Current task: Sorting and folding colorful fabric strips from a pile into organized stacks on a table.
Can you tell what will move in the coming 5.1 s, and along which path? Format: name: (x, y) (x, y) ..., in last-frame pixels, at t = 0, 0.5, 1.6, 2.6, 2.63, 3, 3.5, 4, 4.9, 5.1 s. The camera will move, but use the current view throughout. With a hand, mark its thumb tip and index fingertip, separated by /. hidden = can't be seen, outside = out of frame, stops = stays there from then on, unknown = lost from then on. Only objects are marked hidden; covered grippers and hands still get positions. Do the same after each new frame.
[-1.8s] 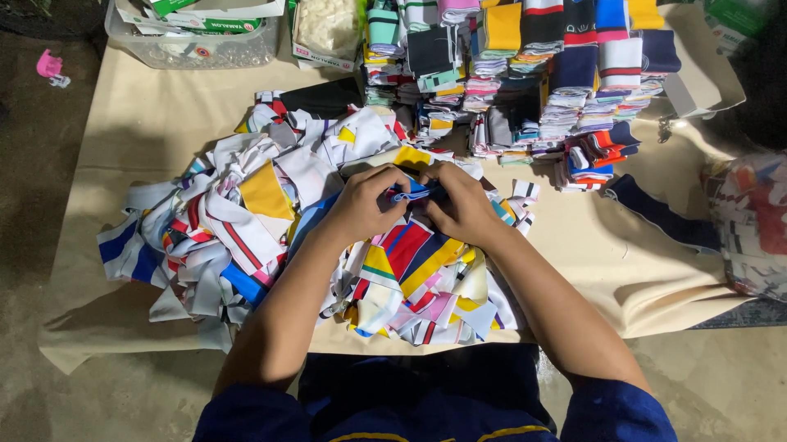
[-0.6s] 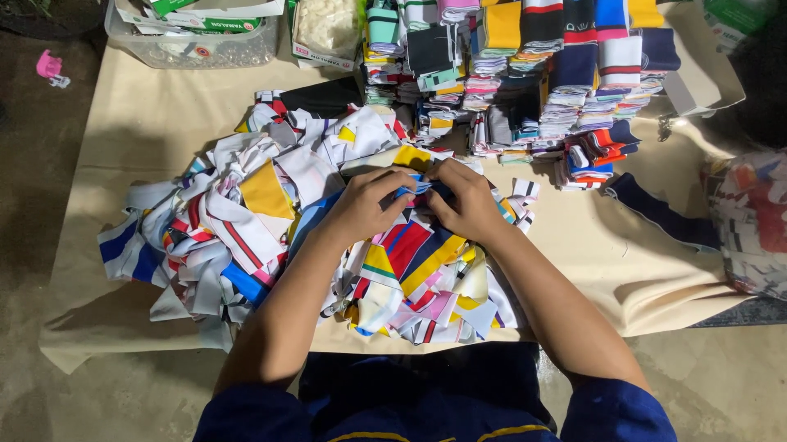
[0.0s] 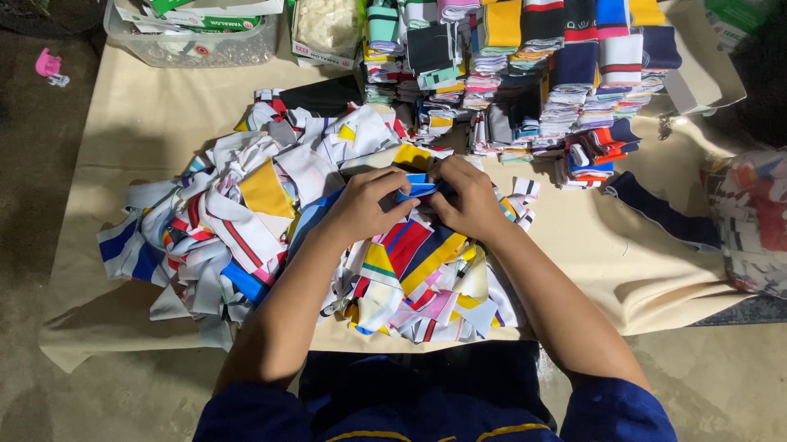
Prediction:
left hand: (416, 199)/(408, 198) (417, 195)/(409, 192) (415, 192)/(417, 177) (417, 190)/(432, 178) (416, 190)/(431, 179) (413, 188)/(433, 162) (420, 191)/(438, 174) (423, 193)/(433, 160) (415, 185)/(422, 174) (411, 182)/(424, 174)
right hand: (436, 192)/(431, 181) (437, 191)/(440, 179) (438, 188)/(442, 158) (444, 184)/(432, 174) (443, 185)/(432, 174) (441, 187)/(434, 173) (440, 184)/(436, 172) (438, 181)/(434, 174) (436, 191)/(429, 174) (438, 189)/(432, 163)

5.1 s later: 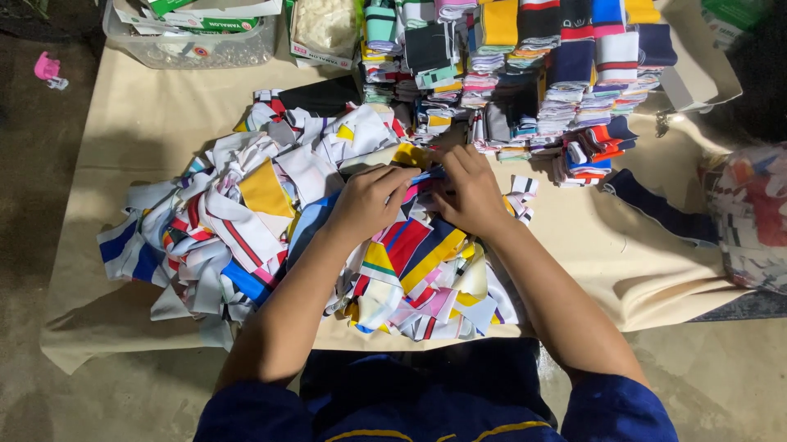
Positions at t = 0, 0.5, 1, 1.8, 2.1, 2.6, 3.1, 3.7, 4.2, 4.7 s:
blue and pink fabric strip: (424, 178) (422, 178) (426, 175) (418, 186) (420, 187) (416, 187) (415, 188) (418, 190) (418, 185) (416, 192)
left hand: (408, 180)/(422, 172) (408, 176)/(422, 162) (418, 193)/(413, 183) (404, 187)/(412, 176) (401, 189)/(411, 175) (399, 183)/(407, 171) (395, 184)/(405, 169) (407, 178)/(412, 187) (399, 176)/(401, 186) (403, 180)/(405, 194)
right hand: (435, 187)/(429, 162) (438, 182)/(428, 174) (435, 175)/(425, 175) (421, 191)/(414, 168) (422, 188)/(417, 169) (426, 181)/(413, 172) (427, 179)/(410, 175) (434, 173)/(414, 174) (428, 179)/(415, 167) (416, 187)/(407, 165)

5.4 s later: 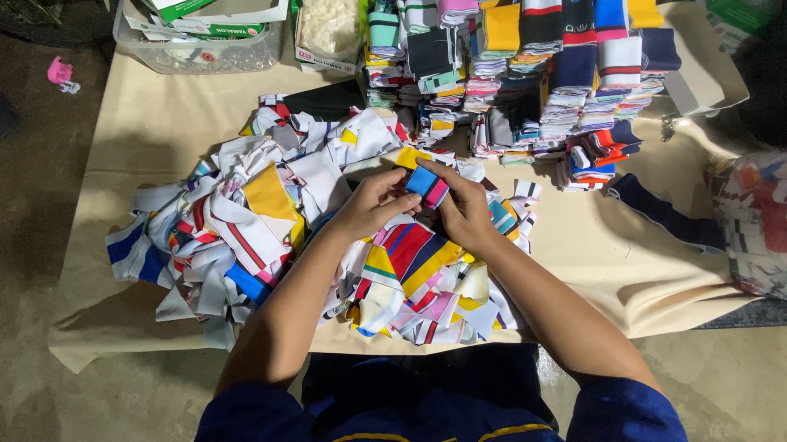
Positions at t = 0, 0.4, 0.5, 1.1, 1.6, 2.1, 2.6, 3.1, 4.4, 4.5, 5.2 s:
blue and pink fabric strip: (427, 187) (427, 191) (426, 191) (422, 195) (421, 202) (409, 182) (419, 185) (419, 184) (409, 187) (411, 185) (418, 184)
left hand: (421, 196)/(423, 199) (421, 199)/(423, 201) (422, 199)/(423, 202) (413, 195)/(420, 201) (414, 192)/(414, 202) (410, 182)/(402, 194) (421, 187)/(414, 192) (414, 179)/(407, 191) (412, 179)/(394, 202) (414, 180)/(395, 202) (412, 181)/(412, 169)
right hand: (431, 183)/(420, 159) (427, 184)/(417, 155) (427, 184)/(413, 162) (422, 191)/(409, 169) (419, 193)/(403, 170) (433, 193)/(418, 156) (420, 188)/(418, 181) (416, 188)/(411, 183) (409, 196)/(402, 207) (412, 196)/(404, 201) (426, 186)/(420, 190)

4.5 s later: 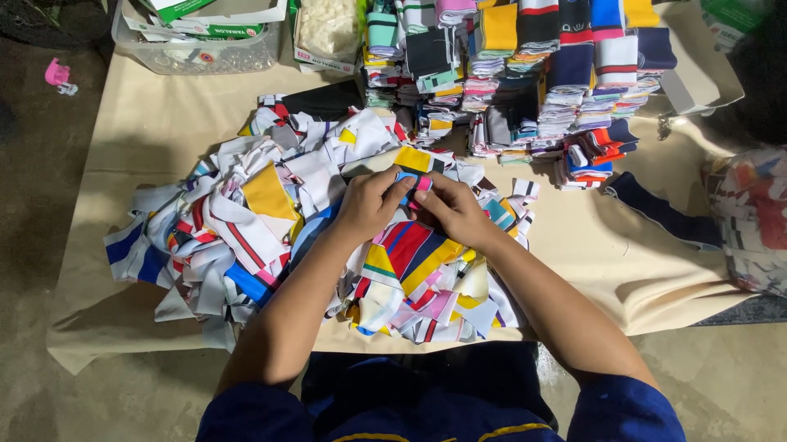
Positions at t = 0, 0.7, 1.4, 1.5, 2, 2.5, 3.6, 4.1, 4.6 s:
blue and pink fabric strip: (412, 182) (420, 180) (413, 183) (414, 181) (461, 145) (455, 154) (639, 218) (561, 175) (537, 179)
left hand: (415, 177)/(396, 199) (413, 178)/(413, 166) (415, 178)/(411, 181) (417, 178)/(411, 179) (425, 158)/(430, 158) (433, 188)/(430, 193) (451, 192)/(454, 187) (458, 182)/(458, 182) (508, 177)/(505, 167)
right hand: (414, 192)/(405, 198) (427, 183)/(421, 187) (411, 192)/(408, 190) (415, 187)/(412, 189) (471, 149)/(464, 152) (463, 152)/(473, 163) (651, 222)/(650, 231) (578, 181)/(587, 194) (546, 177)/(541, 190)

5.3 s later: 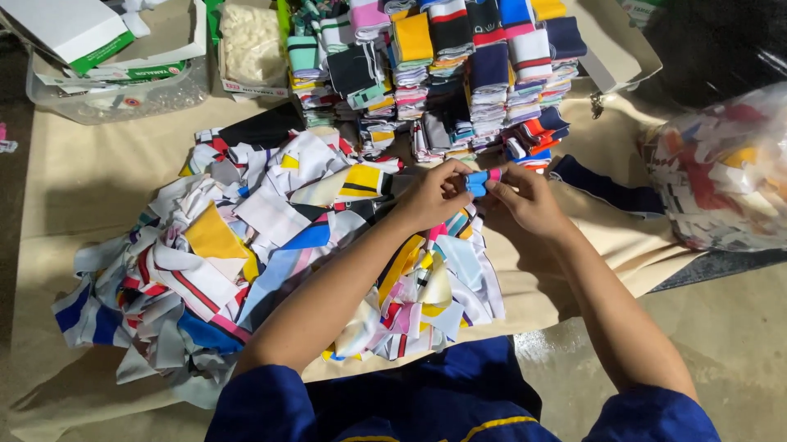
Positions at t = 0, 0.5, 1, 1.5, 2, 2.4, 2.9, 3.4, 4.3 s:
blue and pink fabric strip: (481, 182) (494, 169) (482, 172) (478, 180) (480, 177) (478, 176) (483, 173) stops
left hand: (470, 196)/(474, 176) (478, 190)/(473, 179) (481, 229)/(477, 229) (473, 184)/(467, 160) (475, 213)/(478, 179) (478, 211)/(484, 201) (478, 226)/(482, 208) (471, 206)/(475, 191) (466, 192)/(478, 181)
right hand: (487, 182)/(484, 181) (506, 171)/(503, 168) (496, 176)/(506, 168) (489, 184)/(494, 181) (490, 176)/(490, 168) (494, 181)/(489, 169) (490, 192)/(501, 190) (495, 186)/(504, 186) (494, 189)/(494, 185)

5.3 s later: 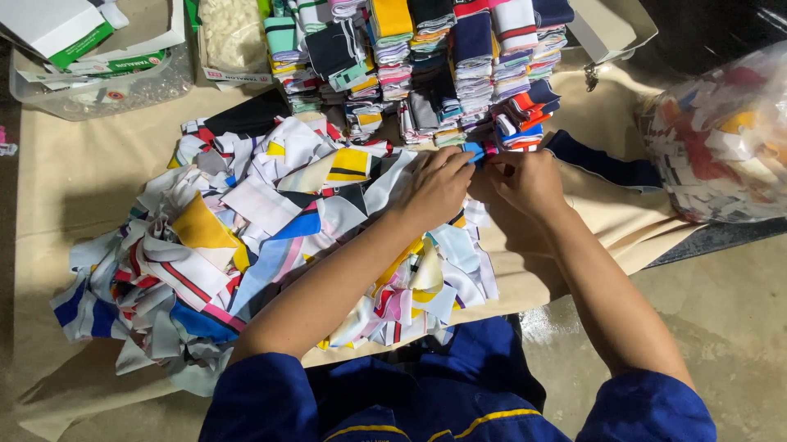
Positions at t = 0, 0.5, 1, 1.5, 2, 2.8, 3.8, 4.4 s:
yellow and white fabric strip with black stripe: (348, 165) (348, 165) (348, 165) (348, 165) (348, 165) (348, 165) (344, 184) (340, 187)
left hand: (469, 177)/(474, 167) (470, 188)/(467, 185) (470, 182)/(478, 167) (481, 160)/(484, 157) (483, 149)/(479, 157) (368, 183)/(373, 174) (341, 175)/(343, 166) (289, 153)/(284, 147)
right hand: (492, 166)/(492, 161) (490, 165)/(498, 168) (494, 169)/(493, 164) (497, 169)/(500, 168) (495, 167)/(497, 168) (478, 186)/(475, 178) (360, 181)/(361, 169) (356, 184)/(372, 185)

